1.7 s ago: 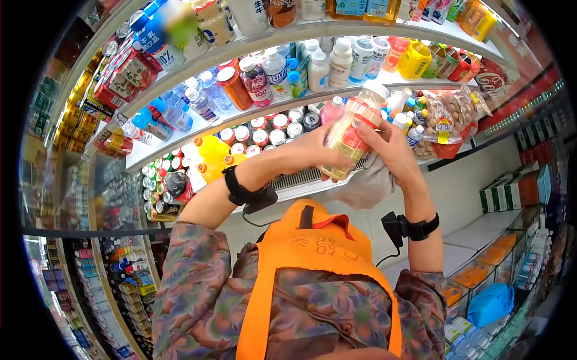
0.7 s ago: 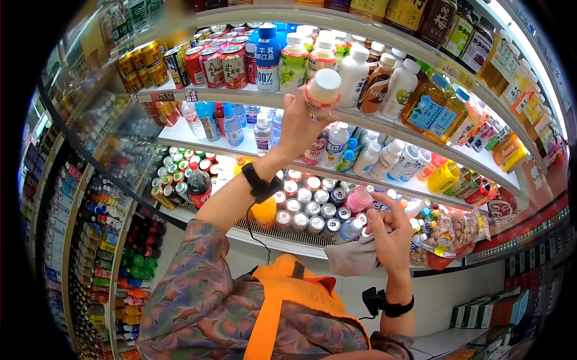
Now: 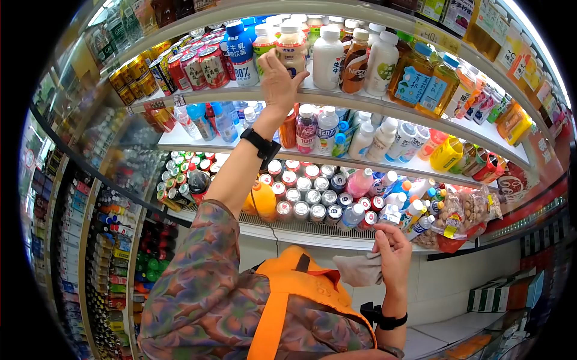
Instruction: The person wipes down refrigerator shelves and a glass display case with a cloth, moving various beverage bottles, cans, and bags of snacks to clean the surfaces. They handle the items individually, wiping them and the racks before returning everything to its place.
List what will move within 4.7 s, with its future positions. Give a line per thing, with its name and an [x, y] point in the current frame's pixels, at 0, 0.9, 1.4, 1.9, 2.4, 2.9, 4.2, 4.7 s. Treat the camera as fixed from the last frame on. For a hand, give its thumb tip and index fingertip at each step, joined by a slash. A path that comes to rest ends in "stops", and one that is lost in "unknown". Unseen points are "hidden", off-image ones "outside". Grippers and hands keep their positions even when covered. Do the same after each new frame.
cream milk drink bottle with white cap: [291, 50] [300, 47] [307, 59] [307, 59] [307, 59] hidden hidden hidden
grey cleaning cloth: [359, 269] [371, 303] [372, 292] [421, 276] [503, 169] [497, 126] [525, 148] [522, 145]
left hand: [308, 70]/[277, 50] [332, 57]/[325, 46] [378, 149]/[378, 139] [429, 268]/[432, 259] [495, 179]/[506, 163] [492, 144]/[498, 138] [519, 156]/[519, 154] [518, 156]/[519, 154]
right hand: [378, 233]/[375, 227] [393, 272]/[389, 268] [402, 269]/[398, 265] [440, 274]/[444, 262] [458, 276]/[458, 268] [480, 237]/[477, 234] [523, 149]/[521, 147] [522, 147]/[519, 143]

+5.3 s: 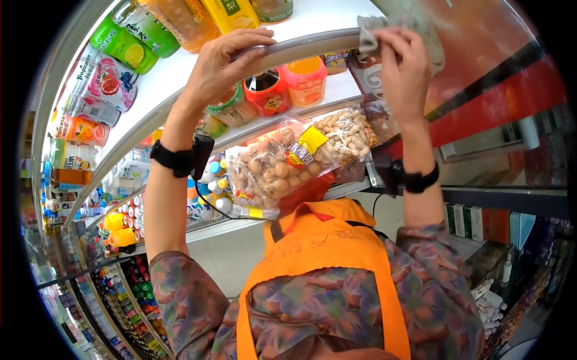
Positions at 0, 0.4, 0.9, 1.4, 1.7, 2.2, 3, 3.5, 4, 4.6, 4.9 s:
grey cleaning cloth: [371, 33] [339, 83] [353, 90] [363, 19] [364, 21] [288, 33] [229, 57] [200, 118] [245, 216] [185, 264] [162, 282]
left hand: [260, 53]/[270, 43] [260, 51]/[265, 42] [260, 54]/[266, 45] [260, 53]/[269, 44] [260, 53]/[267, 44] [261, 54]/[265, 46] [256, 150]/[238, 128] [243, 234]/[240, 226] [211, 286]/[212, 280] [210, 304]/[211, 300] [174, 290]/[174, 285]
right hand: [380, 41]/[374, 33] [328, 92]/[327, 84] [362, 83]/[355, 72] [336, 21]/[340, 15] [342, 21]/[344, 17] [296, 33]/[298, 28] [232, 57]/[228, 48] [198, 114]/[201, 111] [212, 208]/[219, 186] [210, 219]/[208, 208] [197, 224]/[200, 212]

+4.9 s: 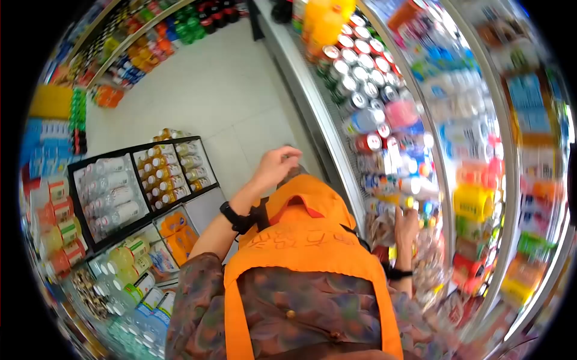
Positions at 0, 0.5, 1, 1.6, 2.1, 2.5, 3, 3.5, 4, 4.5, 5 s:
grey cleaning cloth: [327, 156] [247, 64] [105, 103] [124, 186] [169, 277] [163, 285] [195, 315] [210, 320] [213, 340] [234, 346] [248, 350]
blue plastic bag: [208, 351] [208, 351] [208, 351] [208, 351] [208, 351] [208, 351] [208, 351] [210, 353] outside outside [214, 357]
left hand: [296, 159]/[300, 155] [240, 53]/[246, 58] [90, 112]/[99, 108] [127, 208]/[127, 213] [205, 301]/[204, 299] [241, 325]/[237, 321] [228, 351]/[228, 348] outside outside outside outside
right hand: [397, 208]/[407, 209] [254, 45]/[254, 32] [128, 65]/[127, 66] [113, 194]/[118, 197] [180, 276]/[175, 274] [174, 292]/[169, 292] [205, 312]/[205, 315] [213, 316]/[215, 319] [227, 342]/[225, 342] [248, 348]/[246, 352] [253, 356]/[249, 356]

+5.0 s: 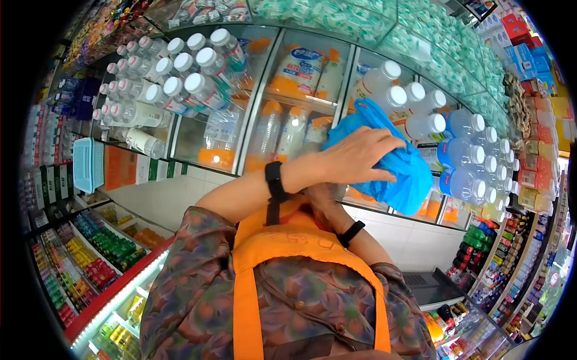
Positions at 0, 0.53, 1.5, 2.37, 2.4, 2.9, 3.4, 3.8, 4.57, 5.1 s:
grey cleaning cloth: [330, 191] [316, 56] [253, 123] [197, 131] [192, 133] [232, 140] [206, 146] [174, 137] [127, 151] [120, 155]
clear bottle with pink cap and white label: [142, 142] [142, 142] [142, 142] [142, 142] [142, 142] [140, 139] [106, 148] [108, 103] [109, 110] [108, 114]
left hand: [391, 168]/[400, 145] [227, 116]/[231, 108] [217, 145]/[221, 125] [169, 157]/[170, 150] [167, 158]/[167, 151] [146, 130]/[129, 144] [110, 141]/[98, 145] [111, 107]/[103, 97] [107, 126]/[108, 103] [112, 112]/[110, 94]
right hand: [302, 175]/[301, 161] [306, 51]/[315, 45] [236, 148]/[228, 137] [191, 149]/[176, 139] [186, 149]/[171, 139] [237, 161]/[217, 154] [207, 161]/[192, 160] [173, 146]/[166, 147] [130, 150]/[123, 151] [123, 151]/[118, 148]

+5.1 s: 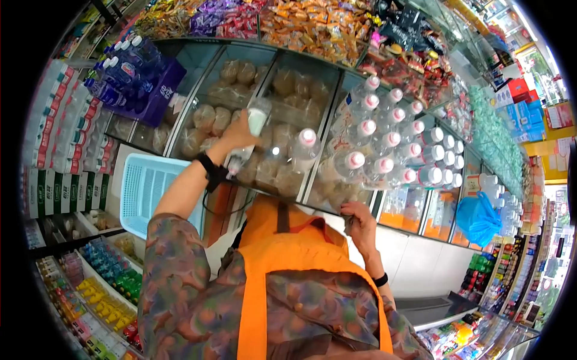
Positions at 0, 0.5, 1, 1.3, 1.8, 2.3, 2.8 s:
grey cleaning cloth: [350, 220] [360, 229] [367, 231] [374, 212] [377, 214] [374, 212] [384, 221]
clear bottle with pink cap and white-blue label: [250, 133] [311, 96] [334, 84] [331, 90] [338, 95] [319, 85] [323, 87]
left hand: [260, 140]/[245, 107] [330, 90]/[323, 99] [338, 67]/[335, 79] [320, 91]/[328, 77] [331, 110]/[341, 83] [316, 101]/[317, 84] [294, 73]/[290, 60]
right hand: [352, 214]/[346, 210] [369, 226]/[363, 221] [375, 228]/[371, 221] [382, 210]/[377, 201] [388, 214]/[383, 208] [385, 215]/[380, 207] [394, 223]/[391, 214]

